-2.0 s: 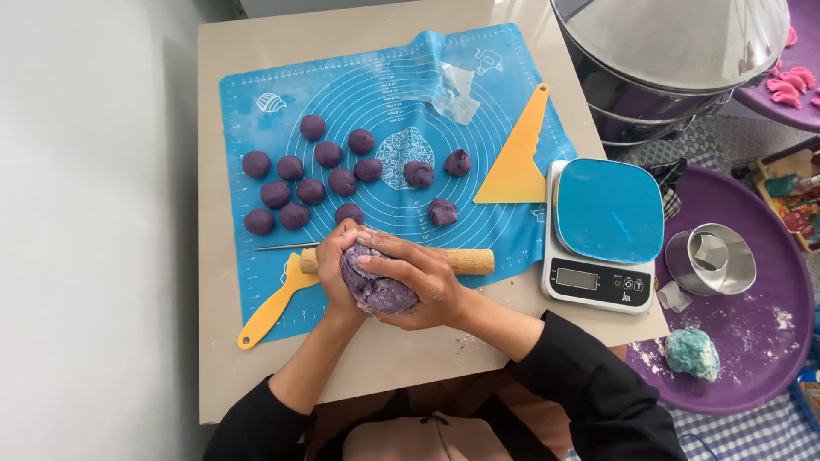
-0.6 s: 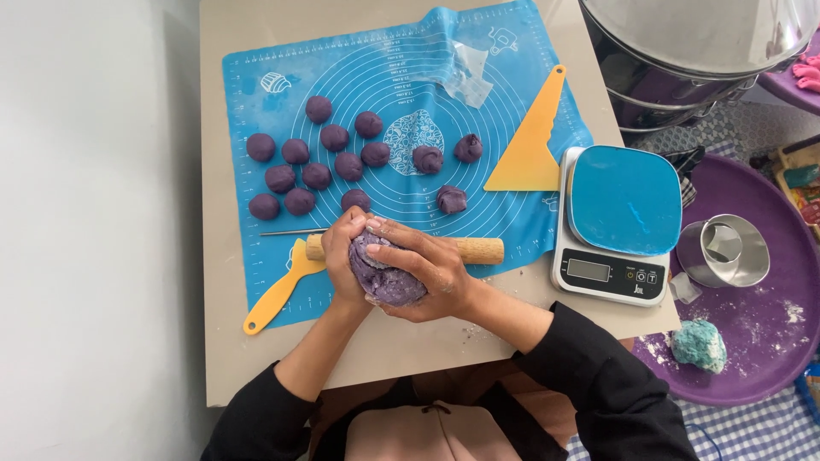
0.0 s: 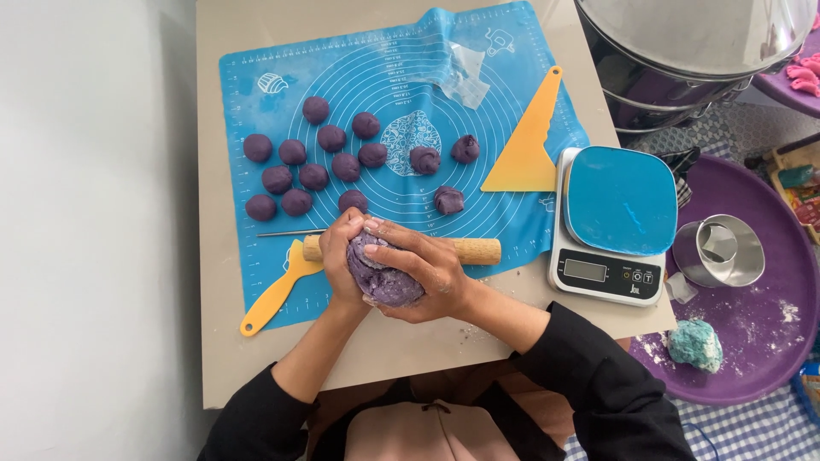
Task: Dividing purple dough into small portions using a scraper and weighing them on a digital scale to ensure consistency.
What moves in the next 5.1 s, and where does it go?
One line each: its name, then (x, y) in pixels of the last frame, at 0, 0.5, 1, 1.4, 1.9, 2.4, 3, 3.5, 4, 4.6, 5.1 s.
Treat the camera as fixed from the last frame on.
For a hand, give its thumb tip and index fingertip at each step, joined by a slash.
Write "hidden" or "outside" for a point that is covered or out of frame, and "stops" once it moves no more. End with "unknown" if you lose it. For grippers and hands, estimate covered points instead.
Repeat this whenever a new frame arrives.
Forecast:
large purple dough lump: (383, 273) (384, 275) (383, 273) (390, 240) (389, 235) (392, 266) (398, 239) (405, 236) (405, 236) (414, 258) (418, 250)
left hand: (360, 217)/(365, 245) (361, 217)/(365, 245) (360, 215)/(366, 243) (358, 219)/(363, 209) (336, 202)/(363, 192) (369, 205)/(390, 200) (376, 216)/(404, 178) (397, 240)/(412, 177) (397, 227)/(411, 183) (365, 220)/(421, 191) (428, 271)/(426, 192)
right hand: (366, 297)/(363, 252) (366, 298)/(364, 251) (366, 296)/(365, 252) (369, 281)/(380, 189) (384, 271)/(381, 209) (394, 308)/(365, 242) (398, 284)/(390, 201) (395, 249)/(402, 206) (401, 219)/(396, 198) (416, 224)/(415, 233) (457, 197)/(425, 179)

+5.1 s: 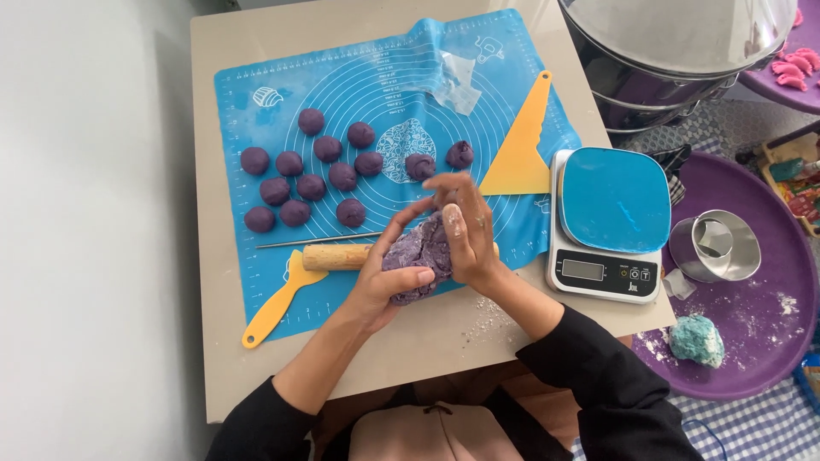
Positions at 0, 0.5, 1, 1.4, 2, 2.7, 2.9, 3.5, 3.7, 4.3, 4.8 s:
large purple dough lump: (418, 256) (401, 270) (403, 287) (380, 267) (403, 233) (415, 268) (411, 275) (395, 251) (407, 252) (413, 258) (390, 259)
left hand: (427, 276)/(423, 199) (402, 275)/(401, 250) (391, 260)/(403, 254) (365, 245)/(391, 230) (343, 231)/(404, 183) (376, 226)/(427, 196) (374, 227)/(427, 195) (353, 223)/(397, 185) (396, 248)/(411, 185) (421, 281)/(414, 190) (377, 226)/(404, 214)
right hand: (453, 203)/(422, 186) (421, 246)/(395, 224) (410, 300)/(384, 256) (398, 328)/(387, 247) (373, 277)/(393, 224) (416, 288)/(429, 272) (415, 296)/(423, 280) (380, 277)/(396, 202) (391, 273)/(405, 189) (409, 273)/(453, 255) (365, 307)/(368, 276)

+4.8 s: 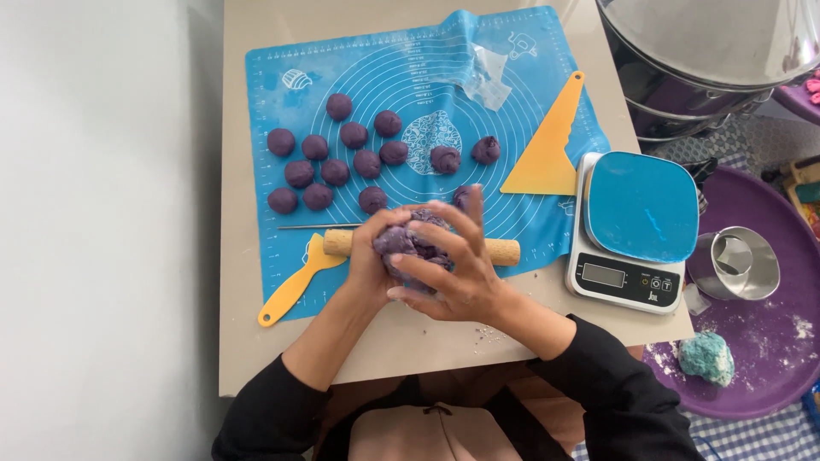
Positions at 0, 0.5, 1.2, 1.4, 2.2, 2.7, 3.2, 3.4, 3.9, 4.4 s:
large purple dough lump: (414, 247) (404, 270) (410, 265) (377, 238) (385, 215) (377, 213) (376, 218) (378, 217) (389, 225) (381, 219)
left hand: (403, 214)/(430, 204) (395, 214)/(416, 243) (393, 219)/(415, 237) (324, 202)/(354, 226) (343, 180)/(356, 216) (338, 178)/(348, 208) (341, 179)/(348, 213) (344, 181)/(351, 212) (365, 189)/(369, 217) (351, 184)/(358, 207)
right hand: (386, 293)/(394, 261) (391, 334)/(382, 311) (407, 302)/(413, 300) (392, 286)/(391, 262) (415, 237)/(409, 242) (410, 234)/(401, 233) (409, 243)/(400, 237) (411, 245)/(401, 236) (409, 249)/(394, 236) (405, 259)/(395, 244)

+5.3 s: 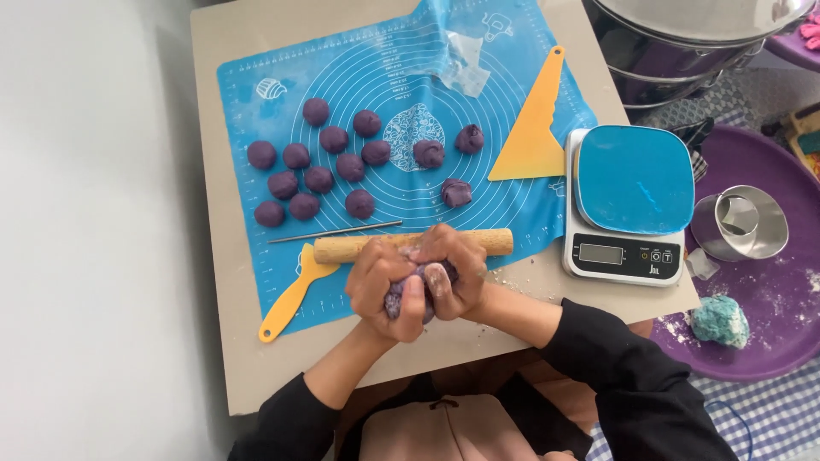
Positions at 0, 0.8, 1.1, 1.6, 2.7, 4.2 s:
large purple dough lump: (416, 287) (401, 284) (375, 255) (403, 284) (420, 261) (406, 286)
left hand: (421, 277)/(416, 280) (391, 256)/(384, 274) (355, 227)/(349, 244) (404, 233)/(403, 257) (409, 229)/(450, 201) (393, 239)/(411, 252)
right hand: (433, 273)/(414, 261) (421, 307)/(402, 252) (367, 325)/(364, 275) (364, 324)/(359, 308) (388, 304)/(377, 296) (386, 330)/(369, 323)

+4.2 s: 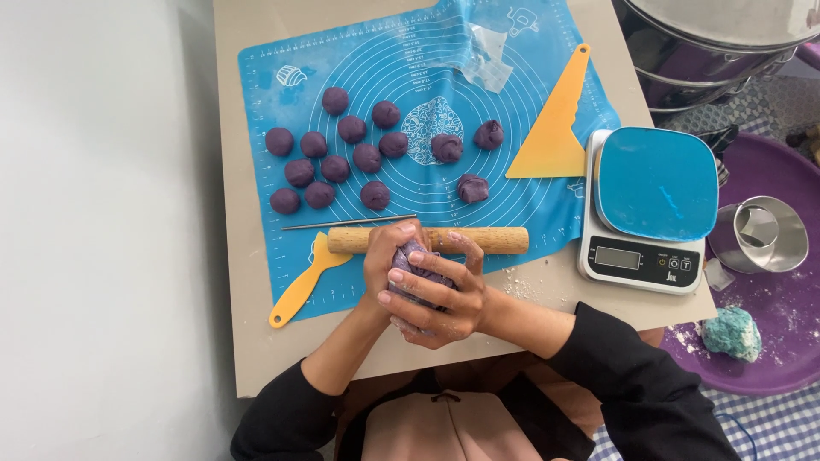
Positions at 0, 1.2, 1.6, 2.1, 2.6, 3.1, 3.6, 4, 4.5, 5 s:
large purple dough lump: (420, 279) (427, 270) (431, 267) (441, 270) (406, 251) (448, 257) (467, 228) (472, 210) (434, 197) (430, 210)
left hand: (409, 232)/(426, 245) (428, 210)/(455, 231) (437, 226)/(427, 255) (428, 243)/(423, 267) (392, 212)/(394, 232) (465, 298)/(431, 194) (461, 253)/(447, 168) (462, 229)/(468, 208) (412, 199)/(424, 177) (466, 252)/(415, 154)
right hand: (399, 321)/(383, 313) (397, 312)/(407, 299) (425, 286)/(441, 293) (443, 218)/(462, 253) (428, 247)/(406, 225) (426, 223)/(427, 243) (487, 171)/(481, 199) (531, 159)/(472, 135) (424, 228)/(427, 162) (426, 214)/(435, 188)

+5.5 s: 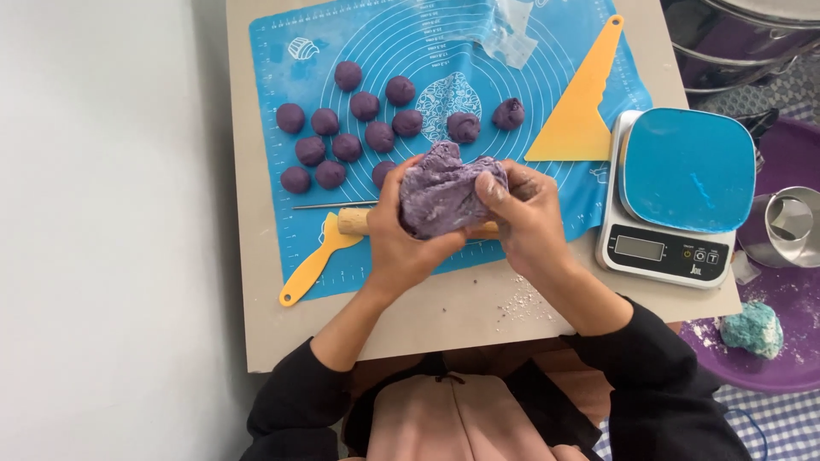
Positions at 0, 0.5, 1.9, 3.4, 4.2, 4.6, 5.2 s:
large purple dough lump: (447, 192) (440, 194) (453, 270) (523, 265) (433, 295) (397, 276) (392, 275)
small yellow scraper with handle: (314, 260) (314, 260) (314, 260) (326, 257) (255, 283) (255, 346) (421, 296)
left hand: (462, 228)/(420, 157) (451, 220)/(432, 177) (475, 278)/(454, 263) (326, 287)/(311, 263) (260, 305)/(245, 316) (252, 344)/(218, 360) (384, 340)/(404, 353)
right hand: (477, 175)/(476, 189) (484, 169)/(473, 183) (477, 223)/(411, 179) (500, 294)/(517, 255) (441, 322)/(456, 283) (413, 293)/(420, 273) (423, 304)/(425, 273)

